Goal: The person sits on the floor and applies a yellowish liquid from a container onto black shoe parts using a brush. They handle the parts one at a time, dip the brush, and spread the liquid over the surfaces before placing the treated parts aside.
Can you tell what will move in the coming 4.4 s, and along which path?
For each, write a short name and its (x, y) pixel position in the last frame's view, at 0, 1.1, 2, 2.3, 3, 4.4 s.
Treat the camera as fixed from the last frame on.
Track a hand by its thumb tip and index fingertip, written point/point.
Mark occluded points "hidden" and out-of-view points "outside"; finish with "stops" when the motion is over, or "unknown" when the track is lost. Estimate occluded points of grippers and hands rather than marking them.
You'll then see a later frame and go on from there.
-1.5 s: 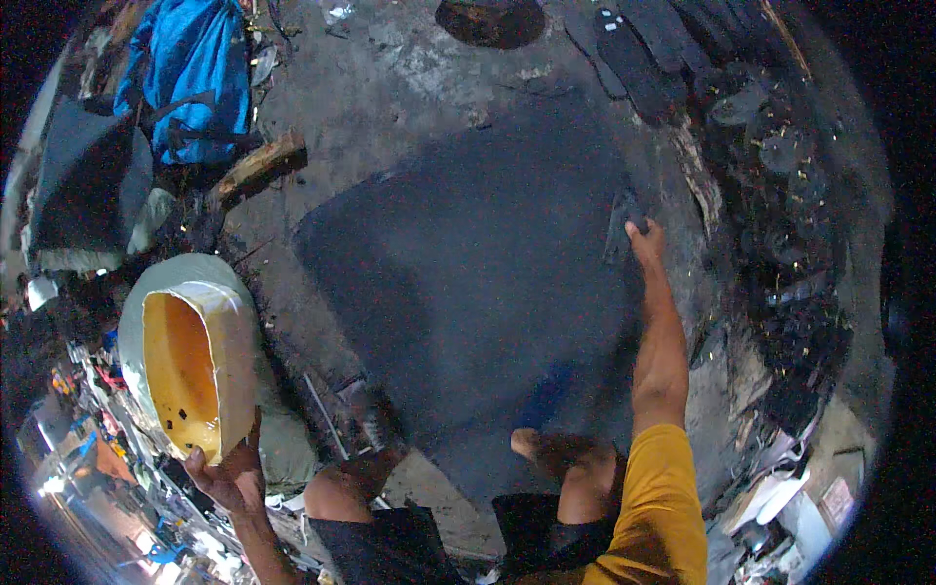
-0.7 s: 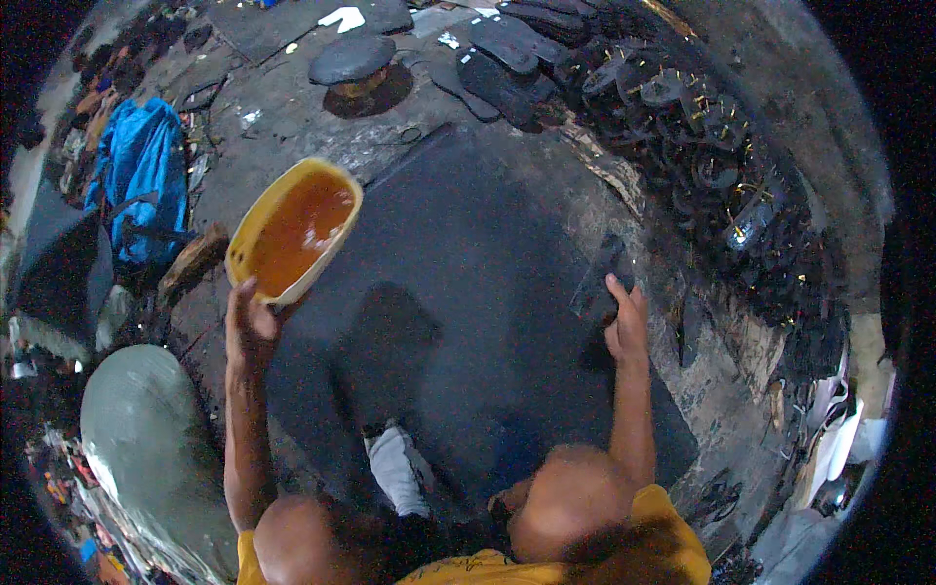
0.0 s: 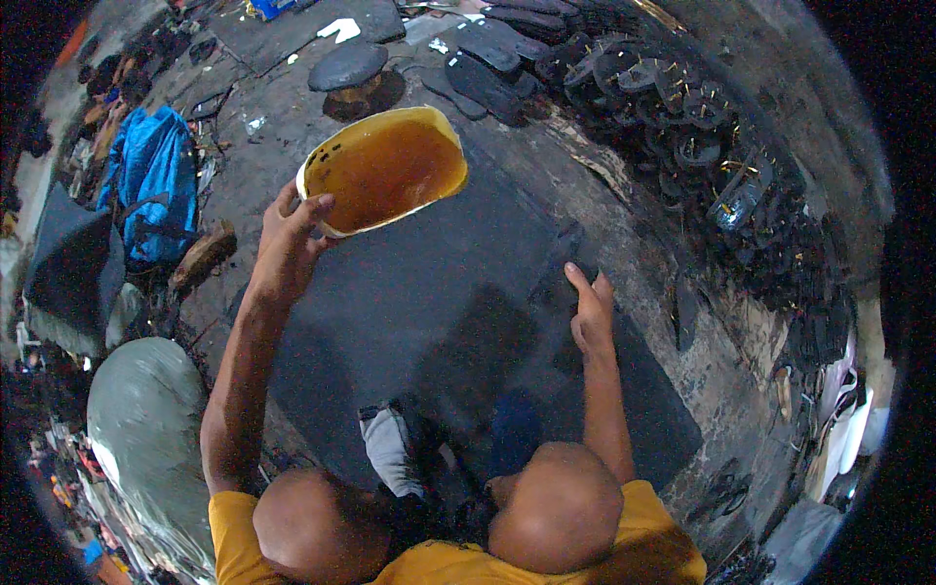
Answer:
yellow plastic glue container: (383, 171) (396, 162) (227, 386) (218, 403) (217, 390) (217, 390)
flat dark glue scraper: (556, 263) (506, 140) (457, 248) (577, 359) (601, 346) (415, 154)
left hand: (327, 196)/(321, 176) (335, 193)/(349, 177) (221, 424)/(224, 405) (232, 424)/(225, 415) (244, 430)/(250, 425) (315, 397)/(277, 385)
right hand: (570, 267)/(575, 254) (505, 164)/(517, 152) (488, 247)/(466, 241) (604, 355)/(589, 343) (601, 338)/(619, 346) (434, 146)/(417, 140)

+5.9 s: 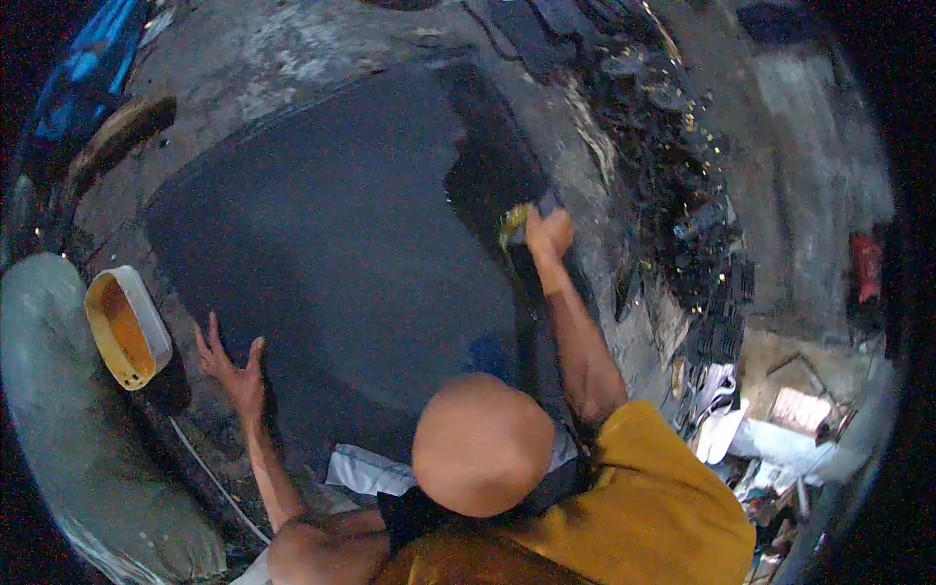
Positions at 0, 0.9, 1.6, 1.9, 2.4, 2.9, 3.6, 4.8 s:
flat dark glue scraper: (535, 216) (354, 103) (175, 205) (193, 273) (341, 161) (457, 192) (207, 241) (489, 205)
left hand: (260, 336)/(212, 311) (246, 347)/(205, 325) (247, 347)/(213, 336) (259, 367)/(220, 357) (277, 416)/(248, 408) (272, 418)/(241, 410) (295, 413)/(263, 408) (177, 376)/(137, 401)
right hand: (527, 206)/(547, 217) (355, 108)/(369, 83) (173, 196)/(173, 172) (208, 236)/(184, 243) (355, 125)/(327, 141) (493, 187)/(481, 173) (212, 245)/(216, 220) (530, 209)/(505, 199)

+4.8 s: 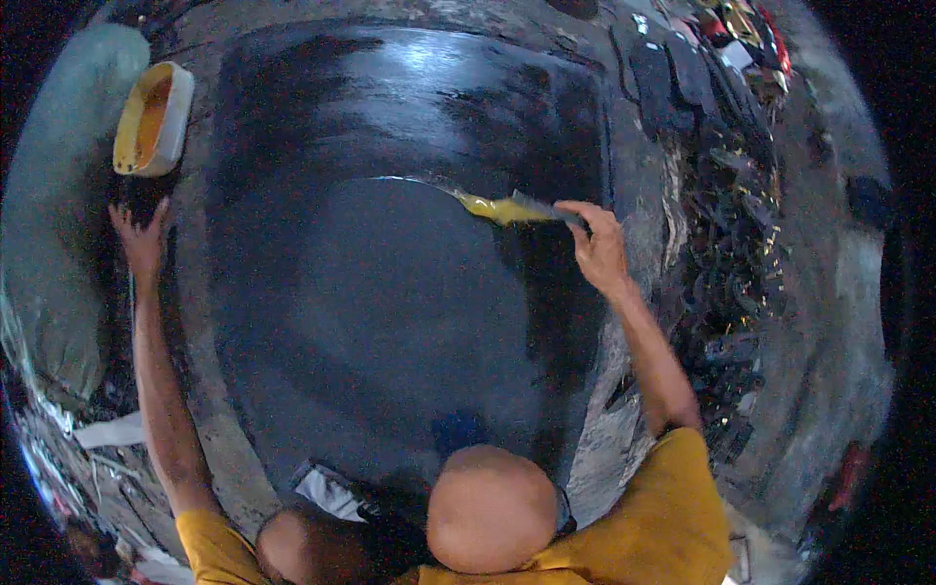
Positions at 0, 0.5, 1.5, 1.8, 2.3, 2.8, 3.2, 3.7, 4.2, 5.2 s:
yellow plastic glue container: (152, 120) (152, 145) (141, 237) stops
flat dark glue scraper: (544, 209) (564, 214) (232, 256) (464, 248) (537, 346) (346, 226) (221, 317) (400, 323) (564, 387) (542, 474)
large black rubber sheet: (402, 227) (402, 227) (402, 227) (402, 227) (402, 227) (402, 227) (402, 227) (402, 227) (402, 227) (423, 368)
left hand: (164, 203)/(117, 202) (183, 171)/(131, 178) (279, 413)/(247, 391) (263, 419)/(233, 398) (251, 420)/(225, 401) (268, 420)/(249, 409) (270, 423)/(256, 413) (269, 467)/(257, 453) (263, 463)/(244, 445) (310, 526)/(312, 520)
right hand: (582, 235)/(563, 210) (563, 209)/(581, 214) (259, 226)/(232, 238) (502, 226)/(468, 228) (558, 358)/(564, 344) (345, 250)/(365, 230) (232, 315)/(238, 297) (418, 302)/(396, 302) (589, 395)/(580, 382) (564, 480)/(555, 471)

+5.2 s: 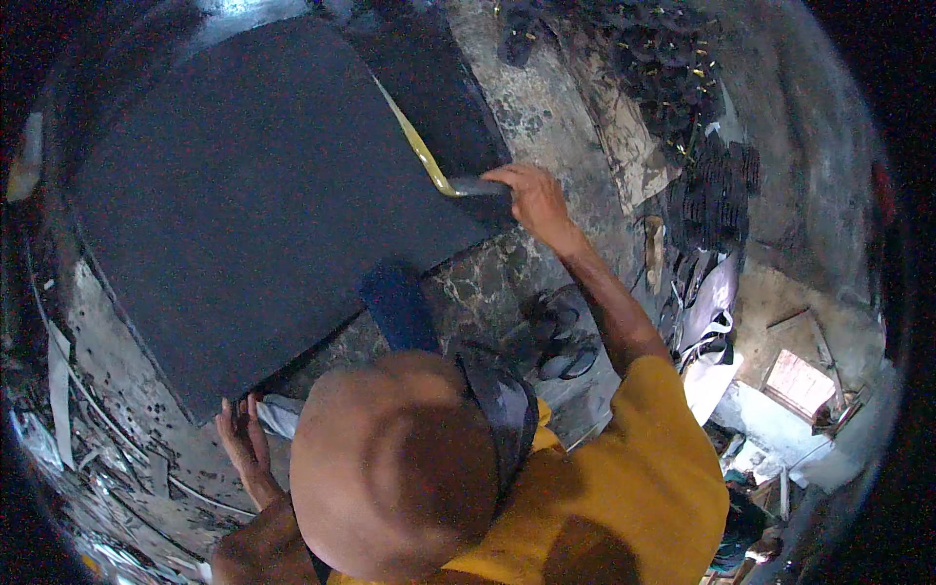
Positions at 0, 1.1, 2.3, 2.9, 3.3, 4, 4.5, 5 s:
flat dark glue scraper: (475, 187) (471, 107) (86, 163) (440, 136) (473, 160) (417, 81) (98, 142) (176, 134)
large black rubber sheet: (278, 146) (227, 72) (209, 100) (256, 123) (262, 104) (212, 93) (198, 115) (204, 132)
left hand: (224, 410)/(232, 405) (203, 362)/(202, 356) (230, 361)/(230, 374) (203, 362)/(204, 360) (219, 356)/(201, 349) (207, 334)/(200, 328) (210, 336)/(212, 329) (212, 347)/(206, 348)
right hand: (516, 186)/(489, 172) (459, 101)/(488, 105) (100, 124)/(92, 131) (484, 125)/(444, 116) (515, 172)/(498, 145) (399, 82)/(425, 81) (98, 145)/(102, 120) (195, 83)/(174, 99)

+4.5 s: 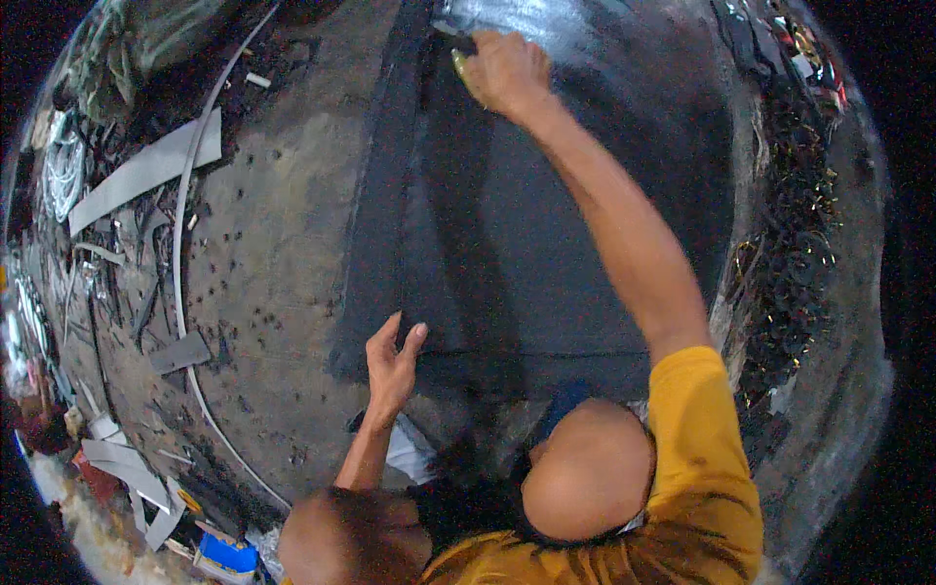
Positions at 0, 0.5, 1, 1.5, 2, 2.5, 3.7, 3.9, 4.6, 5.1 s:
flat dark glue scraper: (465, 51) (529, 139) (636, 341) (616, 288) (641, 310) (446, 88) (528, 220) (541, 152) (486, 344) (545, 158)
large black rubber sheet: (563, 154) (553, 174) (582, 183) (606, 161) (568, 144) (559, 147) (585, 185) stops
left hand: (420, 324)/(411, 313) (401, 328)/(372, 313) (393, 306)/(369, 288) (410, 301)/(383, 276) (411, 315)/(388, 292) (421, 326)/(419, 312) (356, 332)/(356, 324) (362, 324)/(361, 322) stops
right hand: (468, 56)/(484, 41) (578, 126)/(553, 114) (663, 352)/(655, 334) (617, 317)/(620, 296) (639, 306)/(648, 311) (480, 102)/(469, 81) (509, 260)/(510, 242) (547, 158)/(550, 146) (528, 351)/(509, 334) (575, 186)/(567, 163)

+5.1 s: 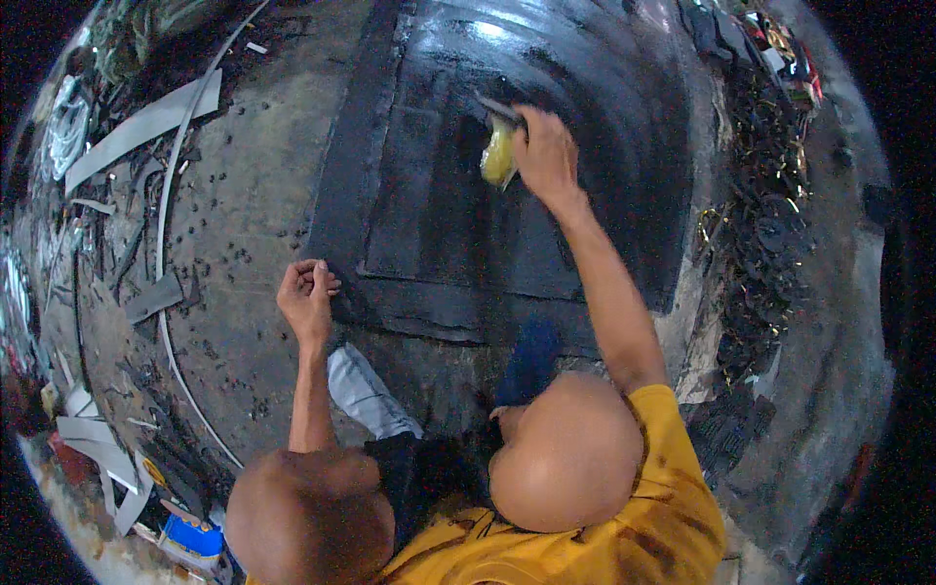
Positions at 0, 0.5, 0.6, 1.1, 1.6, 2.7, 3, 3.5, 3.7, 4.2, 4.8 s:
flat dark glue scraper: (499, 111) (485, 287) (507, 263) (510, 169) (565, 289) (600, 298) (644, 243) outside outside outside outside
large black rubber sheet: (526, 110) (526, 110) (526, 110) (526, 110) (526, 110) (526, 110) (526, 110) (526, 110) (526, 110) (526, 110) (605, 127)
left hand: (323, 260)/(322, 263) (322, 258)/(320, 261) (320, 259)/(318, 262) (317, 260)/(315, 264) (316, 253)/(313, 259) (306, 263)/(300, 270) (318, 221)/(318, 220) (326, 195)/(323, 195) (336, 200)/(331, 197) (342, 196)/(339, 192) (358, 241)/(353, 235)
right hand: (526, 134)/(519, 115) (517, 290)/(501, 276) (535, 273)/(528, 258) (549, 176)/(526, 165) (587, 299)/(579, 283) (624, 304)/(608, 289) (656, 263)/(661, 237) outside outside outside (686, 338)/(686, 338)

